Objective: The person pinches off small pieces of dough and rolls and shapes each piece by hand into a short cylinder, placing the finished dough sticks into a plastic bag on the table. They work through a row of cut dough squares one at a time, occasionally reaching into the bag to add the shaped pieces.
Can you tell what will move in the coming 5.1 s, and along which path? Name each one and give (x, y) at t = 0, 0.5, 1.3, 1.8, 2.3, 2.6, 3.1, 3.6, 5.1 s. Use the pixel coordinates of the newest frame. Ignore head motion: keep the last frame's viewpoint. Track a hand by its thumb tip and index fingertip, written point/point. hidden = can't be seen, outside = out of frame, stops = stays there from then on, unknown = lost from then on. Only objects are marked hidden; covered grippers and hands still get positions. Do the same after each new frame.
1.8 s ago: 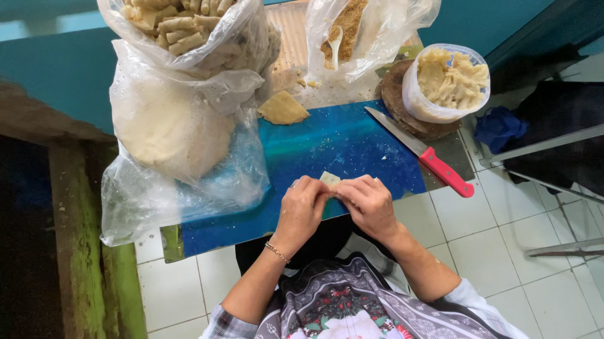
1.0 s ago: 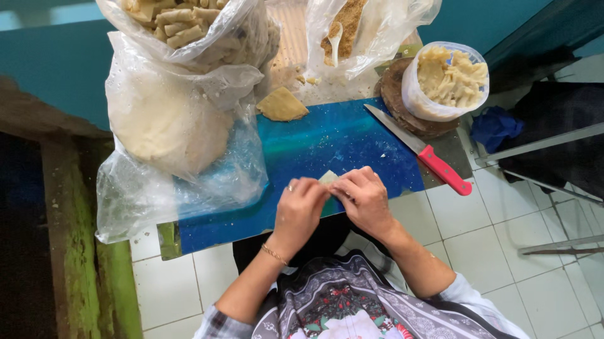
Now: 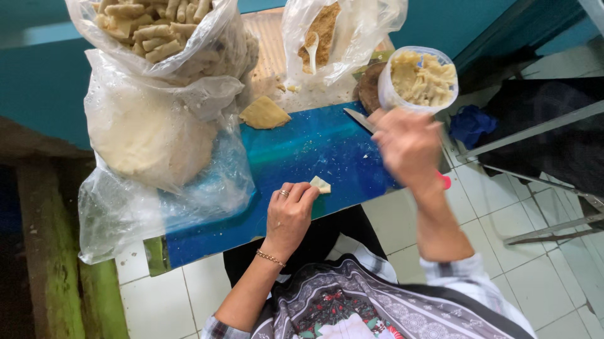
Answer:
small rolled dough wrapper: (319, 186) (318, 200) (317, 189) (330, 191) (313, 184) (251, 124) hidden hidden hidden
left hand: (312, 197)/(315, 193) (309, 209)/(313, 206) (313, 197)/(312, 195) (324, 202)/(324, 191) (310, 191)/(308, 187) (275, 202)/(270, 192) (253, 207)/(253, 202) (255, 211)/(256, 209) (327, 187)/(318, 181)
right hand: (379, 141)/(374, 126) (407, 125)/(410, 113) (340, 177)/(314, 175) (337, 192)/(337, 186) (317, 200)/(308, 176) (268, 124)/(257, 120) (63, 26)/(64, 18) (67, 12)/(67, 5) (337, 203)/(348, 188)

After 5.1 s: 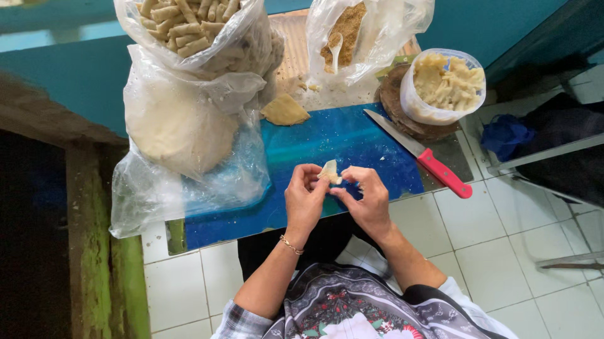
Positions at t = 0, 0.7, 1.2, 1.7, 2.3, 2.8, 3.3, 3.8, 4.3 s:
small rolled dough wrapper: (329, 174) (327, 184) (320, 185) (320, 185) (321, 194) (321, 192) (326, 194) (326, 192) (309, 175)
left hand: (326, 175)/(318, 169) (325, 198)/(326, 190) (317, 194)/(314, 195) (320, 193)/(316, 192) (316, 199)/(316, 198) (310, 203)/(317, 193) (317, 199)/(319, 196) (317, 198)/(319, 195) (286, 197)/(285, 188)
right hand: (333, 190)/(344, 176) (338, 194)/(334, 186) (327, 195)/(328, 189) (327, 194)/(329, 188) (418, 118)/(424, 97) (363, 167)/(354, 164) (351, 182)/(337, 179) (339, 198)/(334, 188) (314, 181)/(305, 167)

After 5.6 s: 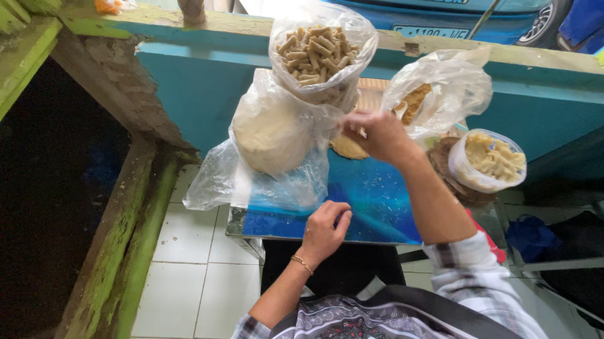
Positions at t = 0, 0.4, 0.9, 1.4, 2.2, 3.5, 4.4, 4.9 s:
small rolled dough wrapper: hidden hidden hidden hidden hidden (386, 188) (397, 195) (394, 195)
stack of triangular dough wrappers: (347, 146) (353, 148) (362, 138) (363, 148) (361, 159) stops
left hand: (349, 213)/(347, 211) (378, 211)/(378, 206) (374, 144)/(374, 142) (359, 159)/(355, 139) (353, 155)/(354, 144) (383, 185)/(379, 188) (395, 199)/(391, 196) (385, 204)/(390, 199)
right hand: (349, 135)/(348, 131) (366, 162)/(370, 158) (389, 157)/(383, 146) (330, 55)/(323, 40) (310, 50)/(309, 46) (401, 173)/(401, 159) (480, 168)/(487, 164) (409, 196)/(394, 185)

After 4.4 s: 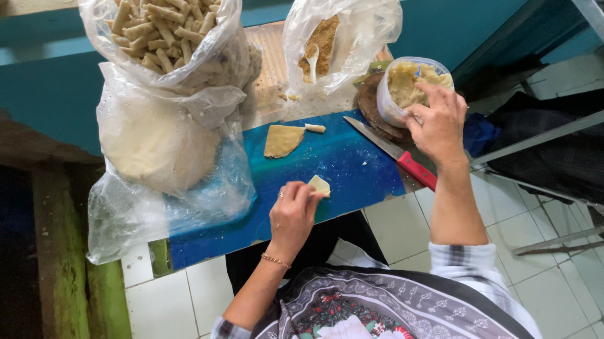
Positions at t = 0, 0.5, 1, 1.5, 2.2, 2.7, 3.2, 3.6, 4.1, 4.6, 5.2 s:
small rolled dough wrapper: (319, 187) (317, 185) (320, 191) (323, 190) (315, 174) (217, 85) hidden hidden hidden hidden hidden
left hand: (318, 193)/(312, 191) (310, 199)/(314, 193) (315, 197)/(315, 196) (320, 198)/(318, 194) (311, 186)/(312, 180) (210, 103)/(202, 106) (131, 23)/(139, 8) (138, 17)/outside outside (273, 164)/(269, 150) (282, 134)/(277, 130)
right hand: (403, 120)/(409, 114) (335, 179)/(315, 173) (339, 176)/(315, 174) (327, 204)/(330, 196) (322, 183)/(317, 161) (308, 123)/(306, 115) (232, 29)/(231, 15) (173, 1)/outside (229, 38)/(222, 27) (288, 154)/(285, 146) (295, 147)/(295, 135)

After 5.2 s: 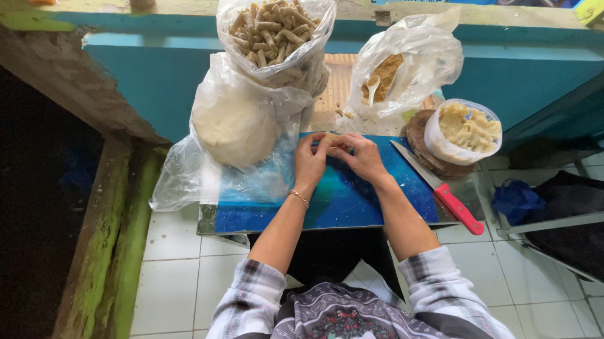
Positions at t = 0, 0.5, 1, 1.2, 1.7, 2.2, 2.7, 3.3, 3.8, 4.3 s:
stack of triangular dough wrappers: (327, 141) (330, 143) (328, 139) (328, 138) (330, 140) (331, 144) (332, 147) (327, 147) (330, 147) (338, 158)
thin dough wrapper sheet: hidden hidden hidden hidden hidden hidden (337, 142) (350, 153) hidden hidden
left hand: (327, 138)/(323, 134) (335, 152)/(322, 134) (328, 148)/(323, 134) (327, 148)/(320, 133) (328, 147)/(323, 135) (329, 154)/(321, 136) (326, 157)/(326, 139) (321, 155)/(319, 140) (334, 156)/(330, 142) (333, 151)/(333, 146)
right hand: (336, 153)/(338, 143) (343, 148)/(340, 144) (337, 153)/(334, 147) (336, 155)/(340, 146) (339, 148)/(338, 146) (342, 143)/(338, 144) (344, 146)/(342, 143) (356, 143)/(357, 142) (338, 163)/(339, 154) (342, 153)/(339, 151)

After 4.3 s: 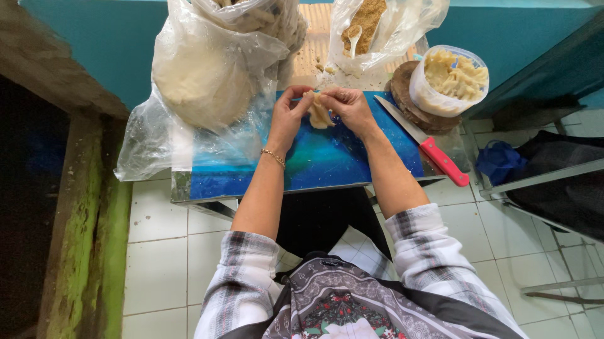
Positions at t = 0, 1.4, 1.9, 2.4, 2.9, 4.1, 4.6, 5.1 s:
stack of triangular dough wrappers: (319, 111) (302, 105) (301, 106) (301, 106) (311, 110) (299, 105) (305, 110) (316, 106)
left hand: (311, 95)/(311, 91) (293, 97)/(291, 88) (292, 100)/(291, 90) (292, 98)/(290, 89) (313, 101)/(310, 92) (298, 93)/(296, 87) (306, 96)/(304, 89) (314, 100)/(309, 87)
right hand: (322, 98)/(318, 97) (323, 108)/(326, 108) (336, 98)/(338, 95) (337, 104)/(344, 99) (317, 115)/(320, 103) (338, 96)/(331, 89) (321, 99)/(325, 88) (325, 101)/(324, 98)

